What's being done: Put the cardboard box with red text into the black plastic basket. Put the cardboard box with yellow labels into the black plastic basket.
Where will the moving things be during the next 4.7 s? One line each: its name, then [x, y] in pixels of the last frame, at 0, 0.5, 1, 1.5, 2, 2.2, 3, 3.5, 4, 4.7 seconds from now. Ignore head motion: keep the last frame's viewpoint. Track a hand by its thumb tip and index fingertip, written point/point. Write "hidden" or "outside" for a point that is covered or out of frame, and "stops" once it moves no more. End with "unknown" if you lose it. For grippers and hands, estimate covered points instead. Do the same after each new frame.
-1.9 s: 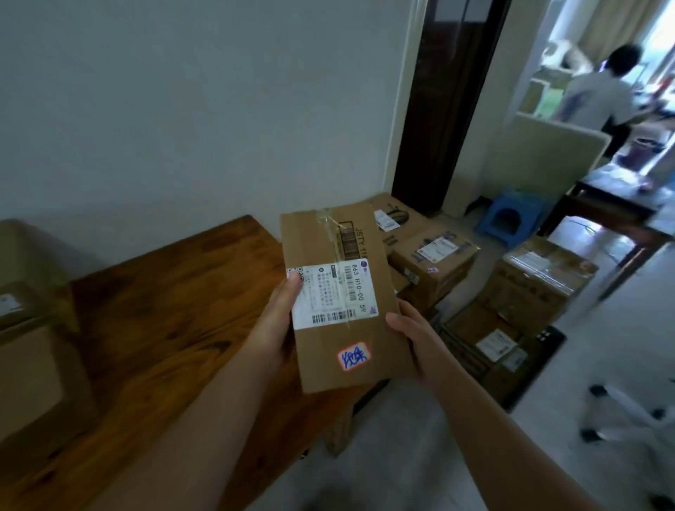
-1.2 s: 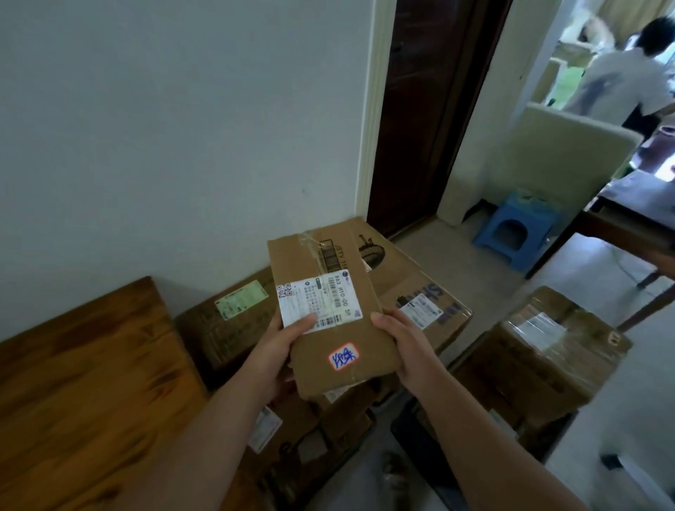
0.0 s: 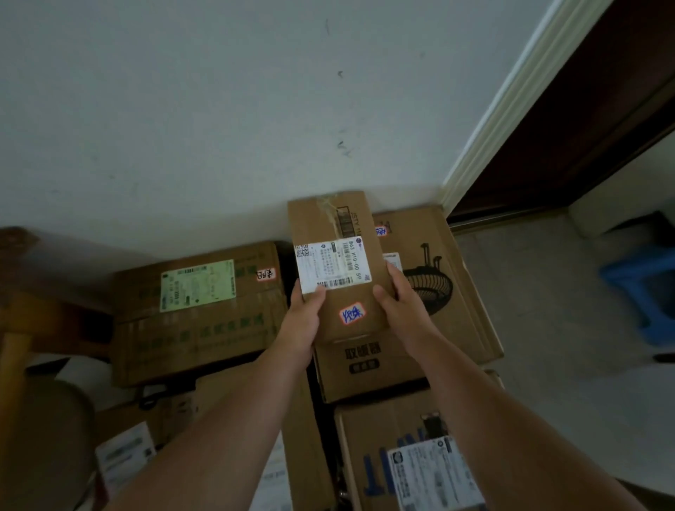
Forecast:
left hand: [323, 287]/[315, 275] [320, 270]/[303, 280] [161, 351]/[210, 343] unknown
right hand: [377, 287]/[386, 260] [384, 281]/[400, 253] [388, 400]/[349, 422] unknown

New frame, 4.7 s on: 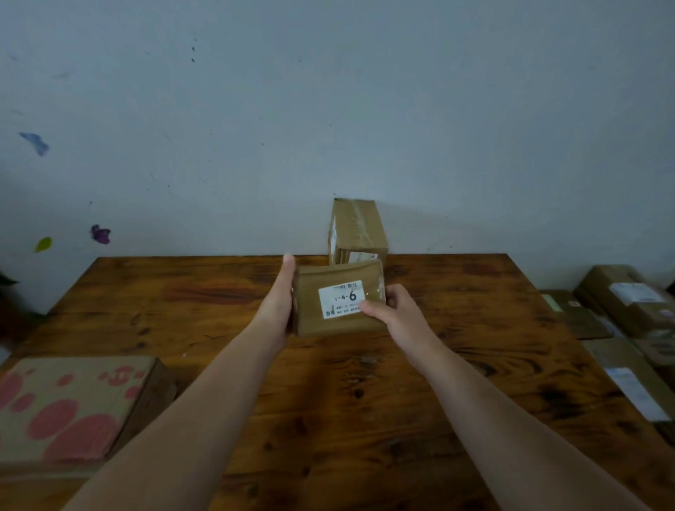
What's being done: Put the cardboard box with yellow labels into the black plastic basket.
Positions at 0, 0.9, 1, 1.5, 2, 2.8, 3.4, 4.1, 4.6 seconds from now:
cardboard box with yellow-marked shipping label: [339, 298] [338, 275] [338, 274] [348, 331] [357, 296] [378, 321] [490, 370] outside outside
left hand: [296, 253]/[322, 279] [314, 289]/[304, 283] [318, 294]/[305, 289] [324, 291]/[324, 290] [327, 292]/[311, 292] [359, 308]/[353, 287] [481, 334]/[468, 338] outside outside
right hand: [355, 303]/[367, 294] [372, 298]/[372, 293] [367, 302]/[373, 280] [401, 310]/[382, 299] [401, 284]/[427, 285] [395, 325]/[405, 270] [520, 378]/[513, 359] outside outside

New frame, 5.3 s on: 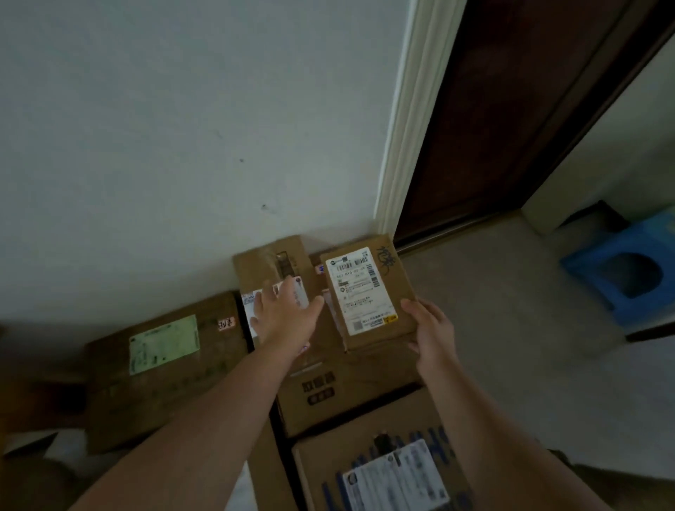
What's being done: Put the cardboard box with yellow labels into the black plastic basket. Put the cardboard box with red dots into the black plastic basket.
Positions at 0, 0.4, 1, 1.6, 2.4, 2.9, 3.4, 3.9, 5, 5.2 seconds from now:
cardboard box with yellow-marked shipping label: [367, 291] [357, 285] [346, 263] [346, 264] [346, 264] hidden hidden hidden hidden hidden
left hand: [319, 291]/[288, 271] [320, 311]/[290, 278] [318, 314]/[290, 278] [254, 370]/[235, 329] unknown
right hand: [404, 302]/[408, 299] [374, 290]/[397, 292] [354, 282]/[380, 284] [349, 346]/[346, 341] unknown

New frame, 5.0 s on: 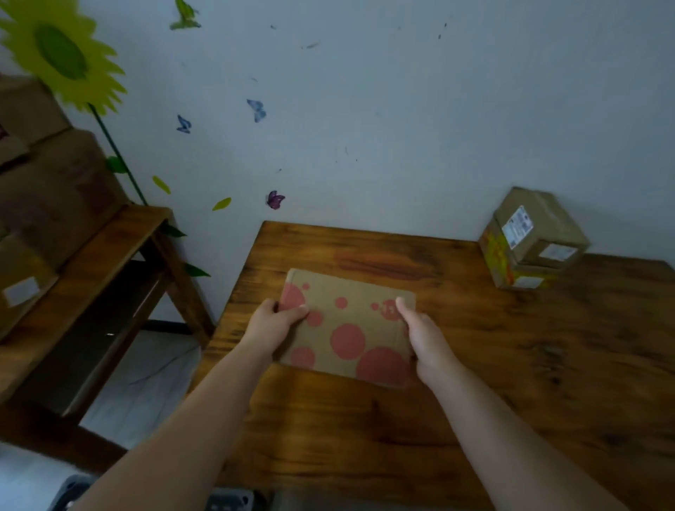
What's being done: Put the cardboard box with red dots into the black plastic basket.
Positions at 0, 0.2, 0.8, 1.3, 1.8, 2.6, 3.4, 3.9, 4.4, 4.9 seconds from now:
cardboard box with red dots: [346, 328] [361, 324] [397, 303] [401, 294] [412, 270] [427, 308] [504, 302] [576, 308] outside outside
left hand: [308, 302]/[294, 304] [322, 305]/[311, 298] [358, 313]/[339, 287] [344, 269]/[339, 283] [359, 293]/[355, 290] [360, 284]/[367, 259] [490, 321]/[443, 269] [566, 313]/[499, 268] outside/[664, 319] outside
right hand: [389, 284]/[392, 309] [424, 273]/[410, 302] [462, 271]/[447, 292] [455, 291]/[460, 301] [465, 273]/[478, 260] [482, 299]/[453, 267] [547, 317]/[515, 270] [616, 324]/[582, 283] outside outside

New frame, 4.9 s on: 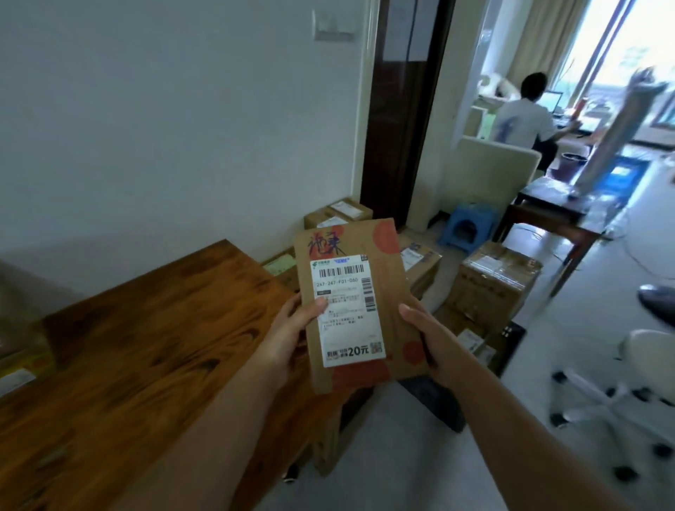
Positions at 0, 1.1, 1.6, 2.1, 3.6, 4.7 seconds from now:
cardboard box with red dots: [359, 305] [400, 193] [401, 208] [398, 215] [380, 222] [384, 216]
left hand: [328, 299]/[314, 291] [382, 193]/[378, 203] [394, 209]/[389, 214] [387, 210]/[381, 214] [367, 226]/[346, 228] [372, 218]/[351, 218]
right hand: [390, 307]/[389, 290] [413, 194]/[409, 193] [409, 207]/[405, 212] [406, 214]/[405, 224] [381, 226]/[382, 232] [400, 212]/[409, 211]

